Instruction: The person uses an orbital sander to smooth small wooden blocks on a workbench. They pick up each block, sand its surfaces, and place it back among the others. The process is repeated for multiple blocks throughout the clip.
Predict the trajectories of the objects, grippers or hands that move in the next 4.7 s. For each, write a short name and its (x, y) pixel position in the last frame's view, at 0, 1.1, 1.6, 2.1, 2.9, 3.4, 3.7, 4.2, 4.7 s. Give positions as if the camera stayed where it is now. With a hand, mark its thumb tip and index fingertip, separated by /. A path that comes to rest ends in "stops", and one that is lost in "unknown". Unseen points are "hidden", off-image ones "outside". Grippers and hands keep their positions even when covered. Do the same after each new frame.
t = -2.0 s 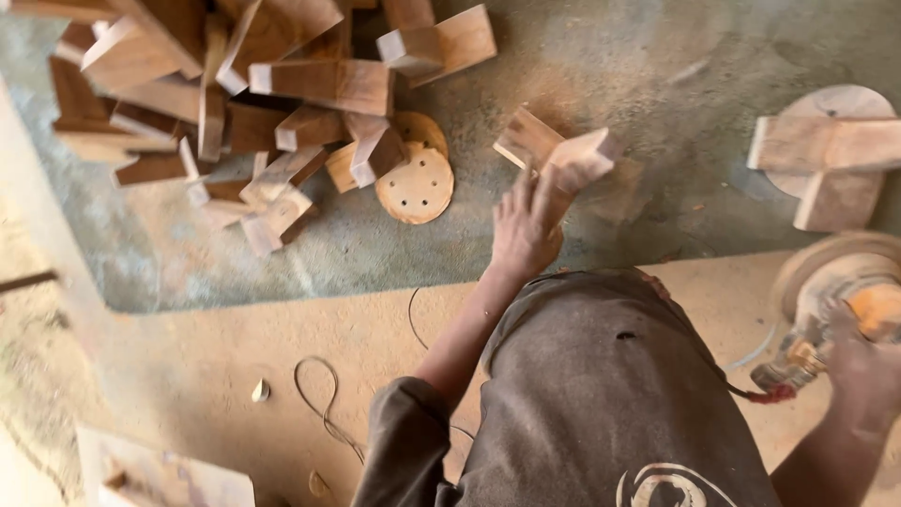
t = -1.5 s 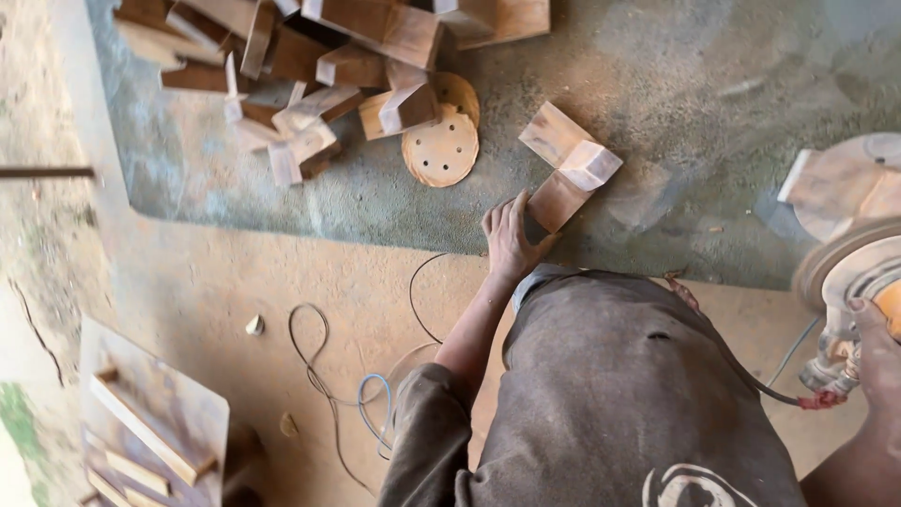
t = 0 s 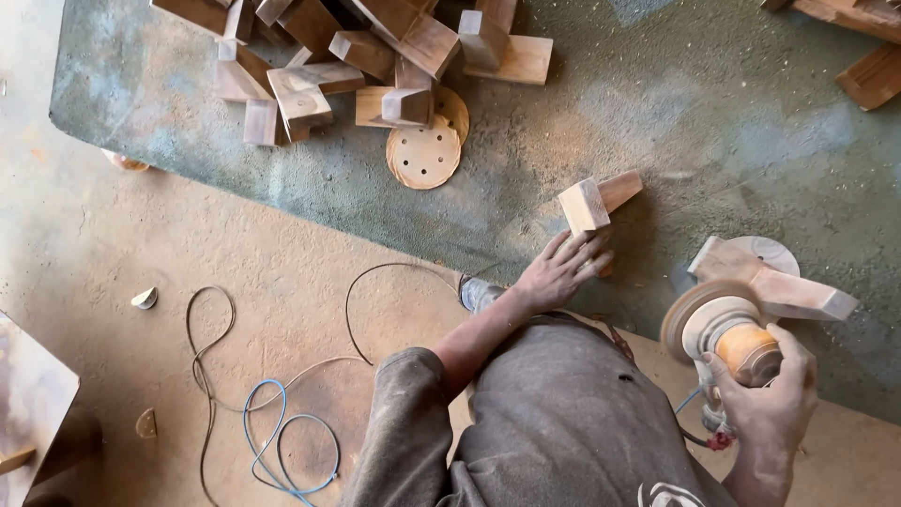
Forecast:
orange orbital sander: (729, 341) (739, 304) (718, 294) (714, 277) (696, 304) (705, 282) (711, 270) (671, 264) (596, 237)
sanded L-shaped wooden block with leg: (597, 208) (523, 171) (423, 6) outside stops
orange-brown L-shaped wooden block with leg: hidden outside outside outside outside outside (670, 33) (571, 179) (572, 195)
left hand: (581, 276)/(610, 252) (522, 171)/(506, 149) (335, 44)/(317, 26) (379, 86)/(325, 72) (630, 162)/(643, 108) (769, 5)/(759, 5) (626, 84)/(632, 66) (540, 207)/(549, 185) (611, 142)/(601, 143)
right hand: (708, 359)/(771, 339) (716, 328)/(778, 318) (698, 293)/(761, 273) (691, 260)/(752, 231) (670, 321)/(744, 307) unknown

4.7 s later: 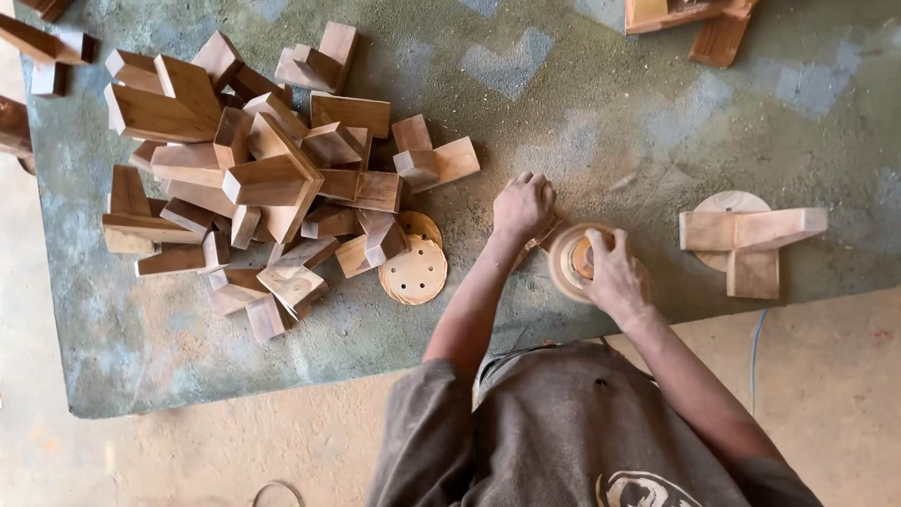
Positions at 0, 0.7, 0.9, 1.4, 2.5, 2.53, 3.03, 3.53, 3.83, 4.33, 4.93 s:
orange orbital sander: (584, 261) (596, 236) (592, 251) (604, 226) (609, 268) (606, 265) (590, 259) (614, 243) (601, 221) (583, 264) (586, 301)
orange-brown L-shaped wooden block with leg: (543, 237) (547, 250) (548, 254) (550, 264) hidden hidden hidden (550, 258) (553, 263) (536, 264) (540, 256)
left hand: (550, 184)/(542, 187) (563, 196)/(556, 197) (568, 200)/(559, 199) (567, 195)/(558, 196) (558, 203)/(548, 204) (557, 204)/(548, 206) (560, 199)/(548, 197) (565, 192)/(551, 193) (564, 197)/(558, 185) (559, 206)/(548, 204) (547, 279)/(517, 268)
right hand: (577, 281)/(593, 233) (602, 251)/(613, 209) (593, 268)/(601, 230) (597, 245)/(612, 202) (610, 284)/(616, 239) (610, 284)/(614, 239) (593, 290)/(600, 249) (603, 271)/(617, 216) (606, 250)/(610, 191) (592, 280)/(592, 235) (578, 324)/(596, 281)

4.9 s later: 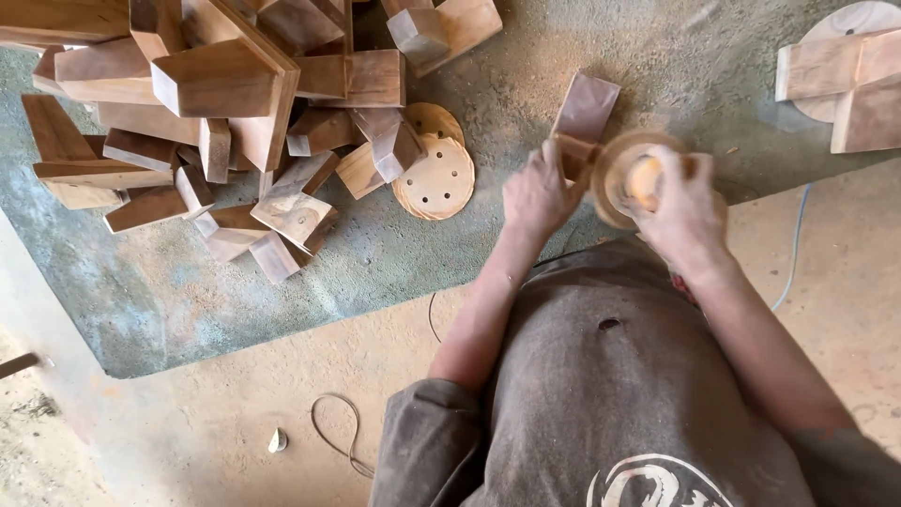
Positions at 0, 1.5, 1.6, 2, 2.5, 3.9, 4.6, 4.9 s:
orange orbital sander: (641, 180) (654, 184) (661, 193) (679, 190) (652, 195) (689, 142) (653, 157) (654, 174)
orange-brown L-shaped wooden block with leg: (580, 134) (585, 135) (587, 130) (588, 130) (587, 127) (590, 126) (584, 116) (586, 112)
left hand: (592, 161)/(552, 153) (612, 164)/(574, 147) (614, 163)/(576, 143) (617, 165)/(578, 136) (617, 164)/(576, 137) (609, 151)/(601, 120) (618, 138)/(582, 127) (617, 134)/(580, 121)
right hand: (630, 209)/(655, 154) (637, 206)/(679, 148) (645, 224)/(685, 167) (657, 221)/(701, 166) (653, 215)/(680, 155) (669, 184)/(724, 109) (634, 189)/(677, 127) (642, 207)/(682, 148)

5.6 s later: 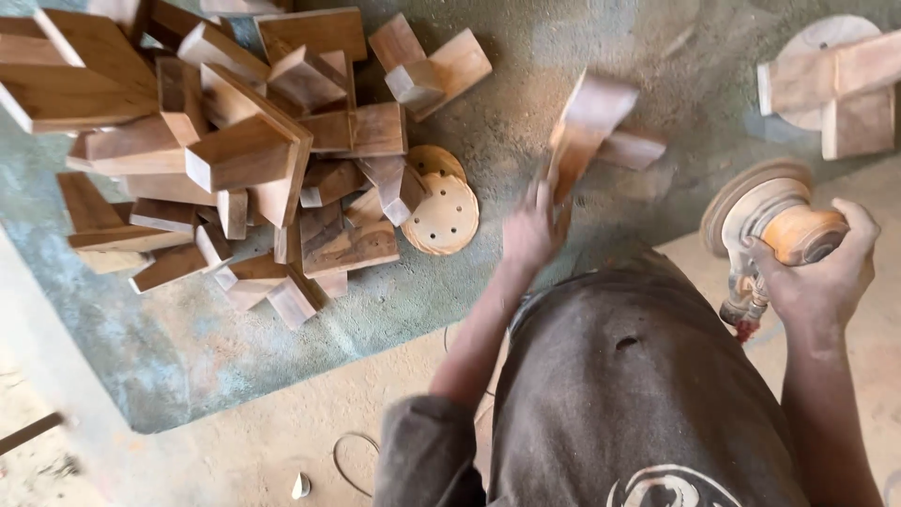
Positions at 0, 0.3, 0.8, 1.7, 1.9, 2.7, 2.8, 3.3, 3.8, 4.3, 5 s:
orange orbital sander: (774, 228) (694, 178) (642, 159) (707, 137) (639, 140) (731, 175) (732, 173) (597, 170) (613, 153) (626, 152) (758, 151)
orange-brown L-shaped wooden block with leg: (595, 130) (577, 169) (565, 170) (574, 163) (563, 166) (573, 163) (575, 160) (583, 188) (592, 215) (596, 217) (593, 155)
left hand: (568, 202)/(549, 169) (557, 207)/(519, 171) (564, 166)/(558, 149) (566, 166)/(563, 142) (561, 166)/(554, 146) (557, 163)/(551, 145) (559, 163)/(559, 141) (582, 168)/(572, 145) (613, 172)/(589, 141) (615, 166)/(601, 142) (591, 166)/(577, 121)
right hand: (745, 248)/(830, 216) (678, 208)/(721, 152) (639, 180)/(625, 142) (689, 171)/(714, 102) (637, 173)/(653, 111) (714, 187)/(755, 124) (722, 199)/(766, 135) (612, 196)/(593, 143) (622, 203)/(617, 125) (632, 202)/(637, 121) (745, 175)/(789, 106)

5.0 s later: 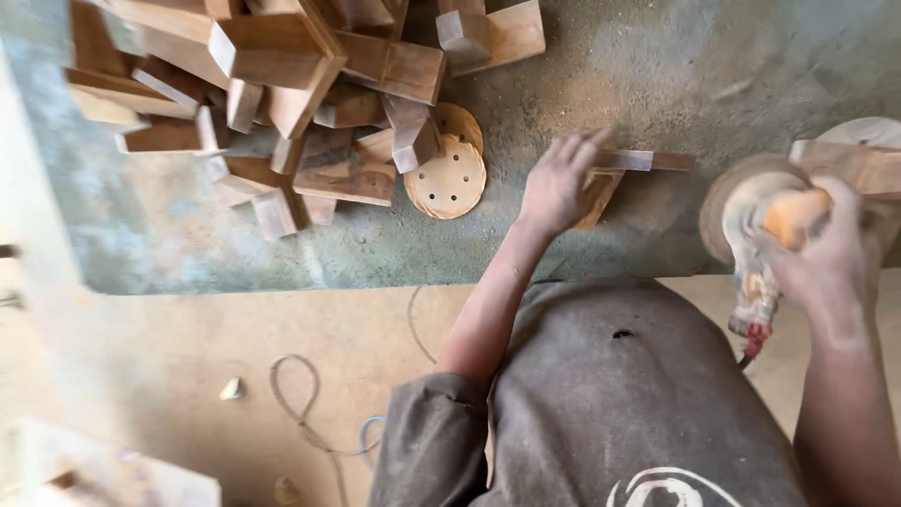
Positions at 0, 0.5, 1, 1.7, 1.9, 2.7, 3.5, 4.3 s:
orange orbital sander: (769, 218) (779, 243) (629, 173) (695, 149) (659, 160) (654, 182) (776, 267) (673, 150)
orange-brown L-shaped wooden block with leg: (617, 169) (578, 169) (599, 172) (630, 177) (619, 174) (602, 179) (642, 175) (589, 154)
left hand: (611, 179)/(613, 131) (527, 195)/(519, 175) (555, 184)/(553, 173) (583, 193)/(585, 183) (588, 194)/(589, 183) (577, 199)/(581, 187) (610, 235)/(617, 199) (598, 176)/(588, 169)
right hand: (748, 237)/(815, 186) (759, 267)/(833, 222) (634, 219)/(641, 151) (672, 188)/(723, 104) (646, 205)/(690, 119) (642, 227)/(691, 155) (751, 290)/(829, 263) (662, 187)/(683, 127)

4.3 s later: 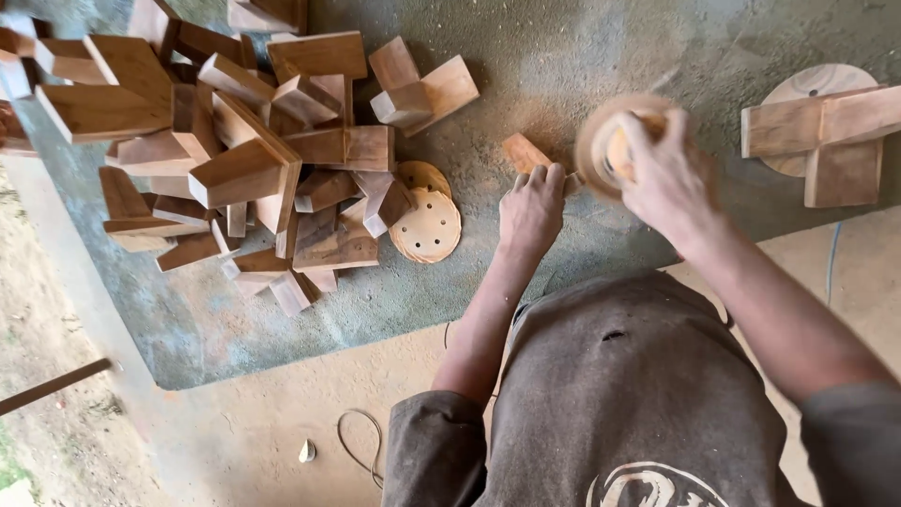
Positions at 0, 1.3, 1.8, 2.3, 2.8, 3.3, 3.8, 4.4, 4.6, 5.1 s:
orange orbital sander: (626, 146) (690, 129) (613, 151) (627, 179) (667, 172) (643, 125) (622, 117) (636, 130) (714, 87) (755, 109)
orange-brown L-shaped wooden block with leg: (552, 169) (570, 168) (541, 165) (538, 166) (552, 164) (543, 163) (535, 162) (545, 164) (552, 162) (560, 146)
left hand: (566, 187)/(554, 182) (575, 180)/(563, 177) (560, 187)/(552, 179) (556, 189)/(546, 177) (552, 180)/(548, 163) (556, 181)/(545, 166) (557, 176)/(548, 168) (566, 175)/(553, 170) (562, 179)/(548, 170) (545, 215)/(523, 190)
right hand: (627, 182)/(628, 123) (670, 158)/(698, 84) (619, 169)/(603, 134) (618, 204)/(595, 172) (653, 195)/(665, 136) (645, 149)/(623, 111) (631, 153)/(602, 113) (656, 147)/(634, 109) (710, 110)/(727, 44) (753, 146)/(802, 69)

